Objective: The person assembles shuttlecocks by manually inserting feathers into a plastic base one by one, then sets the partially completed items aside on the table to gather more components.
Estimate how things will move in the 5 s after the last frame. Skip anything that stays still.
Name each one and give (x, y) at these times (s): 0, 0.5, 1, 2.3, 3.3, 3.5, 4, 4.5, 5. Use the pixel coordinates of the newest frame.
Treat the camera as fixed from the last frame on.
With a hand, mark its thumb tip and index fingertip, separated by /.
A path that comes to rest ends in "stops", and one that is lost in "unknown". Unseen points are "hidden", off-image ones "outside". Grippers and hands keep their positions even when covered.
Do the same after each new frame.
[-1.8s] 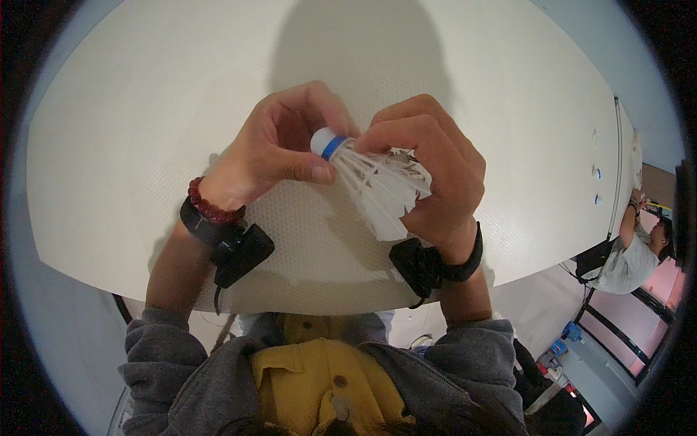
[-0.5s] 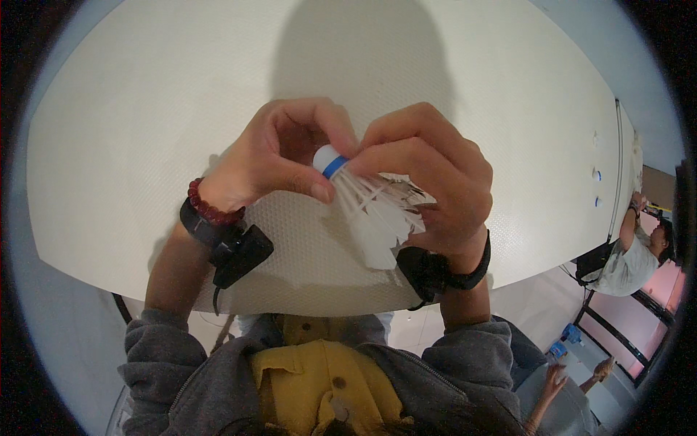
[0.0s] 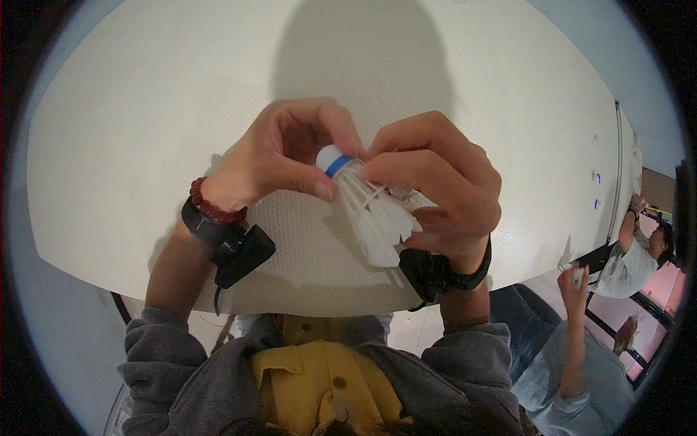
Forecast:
feathered shuttlecock with blue band: (367, 201) (371, 162) (373, 150) (380, 144) (381, 120) (384, 106) (372, 102) (433, 98) (579, 72)
left hand: (330, 217)/(332, 156) (334, 134)/(357, 135) (329, 121)/(364, 132) (333, 115)/(368, 121) (343, 108)/(374, 105) (347, 125)/(357, 92) (349, 117)/(343, 90) (341, 103)/(333, 73) (339, 101)/(340, 88)
right hand: (365, 191)/(372, 172) (383, 151)/(396, 139) (406, 126)/(417, 132) (424, 129)/(437, 129) (352, 154)/(378, 101) (362, 121)/(384, 93) (380, 112)/(398, 77) (457, 110)/(454, 107) (591, 90)/(582, 83)

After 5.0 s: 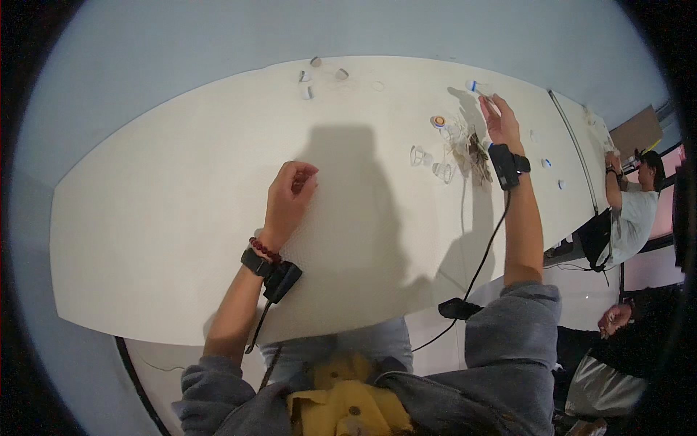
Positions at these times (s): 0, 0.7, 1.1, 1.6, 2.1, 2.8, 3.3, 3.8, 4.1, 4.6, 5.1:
feathered shuttlecock with blue band: (480, 89) (460, 67) stops
white plastic shuttlecock frame: (442, 171) (442, 171) (420, 190) (282, 195) (270, 197) (280, 187) (290, 201) (291, 198) (287, 196) (293, 198) (291, 204)
white cork head with blue band: (438, 122) (438, 122) (438, 122) (438, 122) (438, 122) (438, 122) (438, 122) (368, 156) (318, 183) (320, 193) (316, 203)
left hand: (313, 179)/(312, 171) (313, 182)/(314, 175) (314, 181)/(316, 176) (290, 186)/(301, 182) (260, 176)/(273, 194) (263, 177)/(286, 174) (292, 189)/(305, 192) (292, 189)/(303, 188) (304, 199)/(303, 186) (309, 205)/(307, 192) (311, 212)/(308, 199)
right hand: (493, 96)/(487, 97) (421, 214)/(438, 191) (413, 196)/(420, 184) (319, 214)/(322, 179) (398, 167)/(398, 152) (424, 122)/(437, 107) (392, 130)/(391, 110) (317, 148)/(310, 135) (319, 184)/(317, 170) (327, 202)/(323, 186) (324, 210)/(316, 196)

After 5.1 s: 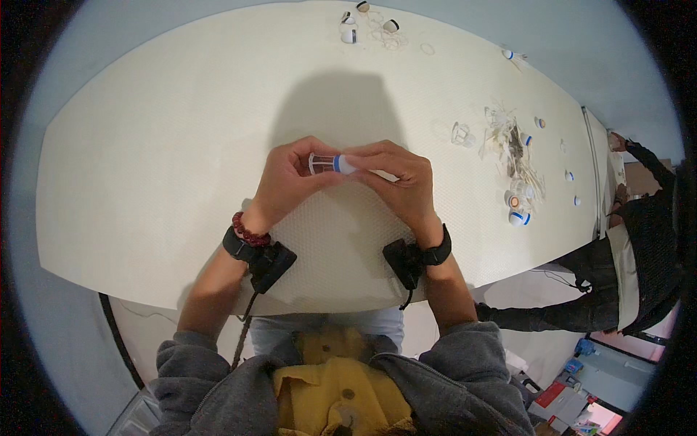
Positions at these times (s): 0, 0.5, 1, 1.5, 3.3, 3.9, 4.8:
white plastic shuttlecock frame: (463, 135) (463, 135) (513, 155) (508, 153) (449, 111) stops
white cork head with blue band: (513, 199) (513, 199) hidden hidden hidden (469, 110) (469, 106)
white cork head with blue band: (515, 218) (515, 218) hidden hidden (535, 205) (449, 83) (446, 98)
white cork head with blue band: (525, 218) (525, 218) hidden hidden hidden (461, 95) (455, 88)
white plastic shuttlecock frame: hidden hidden hidden hidden hidden (455, 70) (470, 76)
left hand: (342, 175)/(339, 159) (342, 165)/(339, 148) (342, 172)/(346, 153) stops
right hand: (357, 175)/(351, 158) (363, 171)/(365, 138) (493, 155)/(526, 129) (498, 153)/(511, 140) (522, 190)/(532, 185) (461, 73)/(466, 69) (514, 166)/(534, 141)

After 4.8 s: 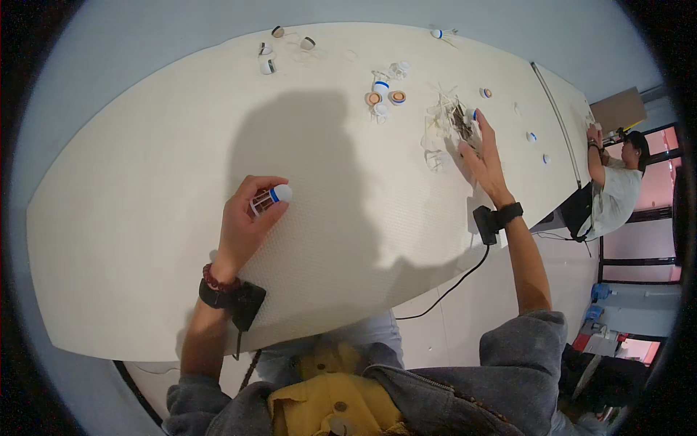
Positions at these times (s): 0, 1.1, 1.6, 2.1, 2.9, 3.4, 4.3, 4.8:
white plastic shuttlecock frame: (262, 202) (262, 203) (262, 202) (264, 203) (246, 198) (186, 235) (261, 189) (205, 192)
white cork head with blue band: (281, 193) (281, 196) (280, 194) (282, 196) (264, 186) (198, 220) (250, 166) (196, 172)
bunch of loose white feathers: (466, 142) (466, 142) (474, 145) (461, 132) (437, 156) (289, 200) stops
left hand: (284, 203)/(283, 183) (284, 207)/(284, 185) (283, 205)/(283, 185) (285, 207)/(283, 187) (267, 195)/(268, 178) (201, 227)/(202, 211) (249, 178)/(267, 162) (187, 161)/(197, 171)
right hand: (464, 145)/(480, 114) (481, 104)/(480, 94) (455, 149)/(498, 122) (456, 143)/(469, 127) (441, 160)/(433, 136) (324, 220)/(310, 179) (339, 121)/(332, 126) (313, 152)/(302, 134)

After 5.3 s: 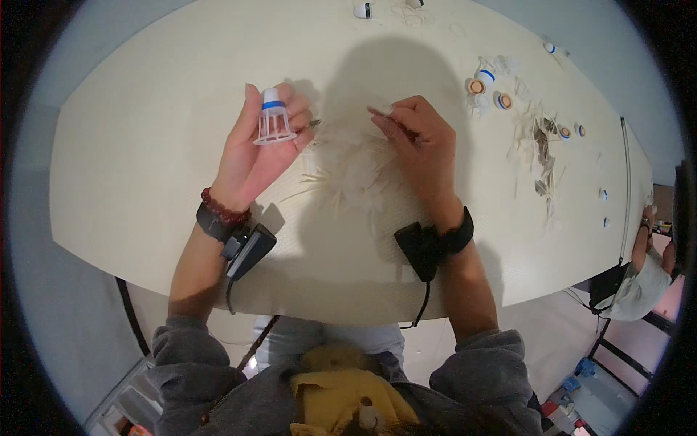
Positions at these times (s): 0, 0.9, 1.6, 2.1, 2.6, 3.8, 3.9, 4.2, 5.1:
white plastic shuttlecock frame: (274, 126) (342, 194) (322, 196) (274, 116) (295, 97) (259, 146) (260, 145) (267, 152) (290, 130)
white cork head with blue band: (272, 99) (340, 159) (323, 159) (278, 92) hidden hidden hidden hidden hidden
single white feather: hidden (410, 130) (394, 131) hidden hidden hidden hidden hidden hidden
left hand: (248, 88)/(279, 103) (383, 151)/(384, 161) (361, 151)/(352, 171) (264, 83)/(307, 57) (278, 85)/(302, 75) (277, 159)/(281, 125) (279, 157)/(282, 127) (276, 151)/(270, 142) (325, 124)/(325, 112)
right hand: (378, 127)/(377, 115) (395, 137)/(396, 147) (394, 131)/(389, 125) (405, 135)/(399, 123) (368, 179)/(364, 163) (367, 156)/(370, 140) (367, 155)/(370, 140) (370, 152)/(371, 140) (386, 89)/(379, 100)

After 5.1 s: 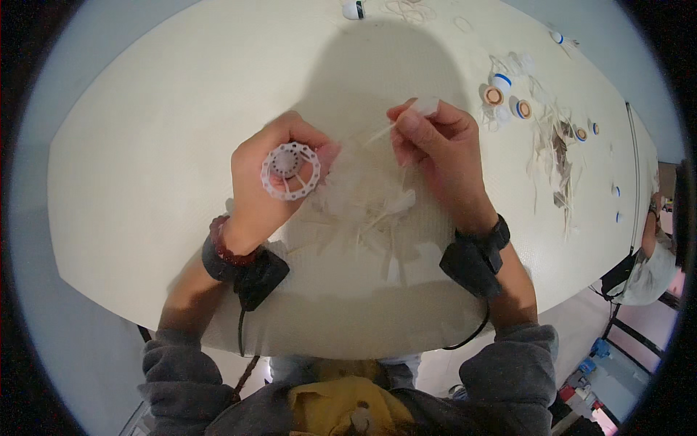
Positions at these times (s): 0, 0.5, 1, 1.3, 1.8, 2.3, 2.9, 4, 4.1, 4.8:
white plastic shuttlecock frame: (290, 170) (298, 183) (312, 174) (312, 126) (313, 147) (356, 120) (361, 122) (367, 131) (366, 128) (362, 129)
single white feather: (405, 117) (381, 131) (384, 126) (400, 95) (396, 103) (427, 78) (417, 87) (404, 96) (404, 96) (397, 101)
left hand: (330, 158)/(328, 144) (336, 166)/(331, 159) (317, 164)/(330, 139) (355, 130)/(350, 128) (362, 152)/(350, 146) (348, 133)/(354, 108) (354, 135)/(360, 97) (357, 140)/(360, 107) (357, 138)/(361, 104) (349, 133)/(351, 104)
right hand: (400, 113)/(390, 125) (408, 116)/(393, 114) (367, 153)/(363, 122) (380, 113)/(376, 96) (374, 117)/(376, 117) (404, 81)/(396, 76) (395, 90)/(391, 85) (391, 100)/(400, 98) (389, 101)/(399, 100) (384, 109)/(390, 104)

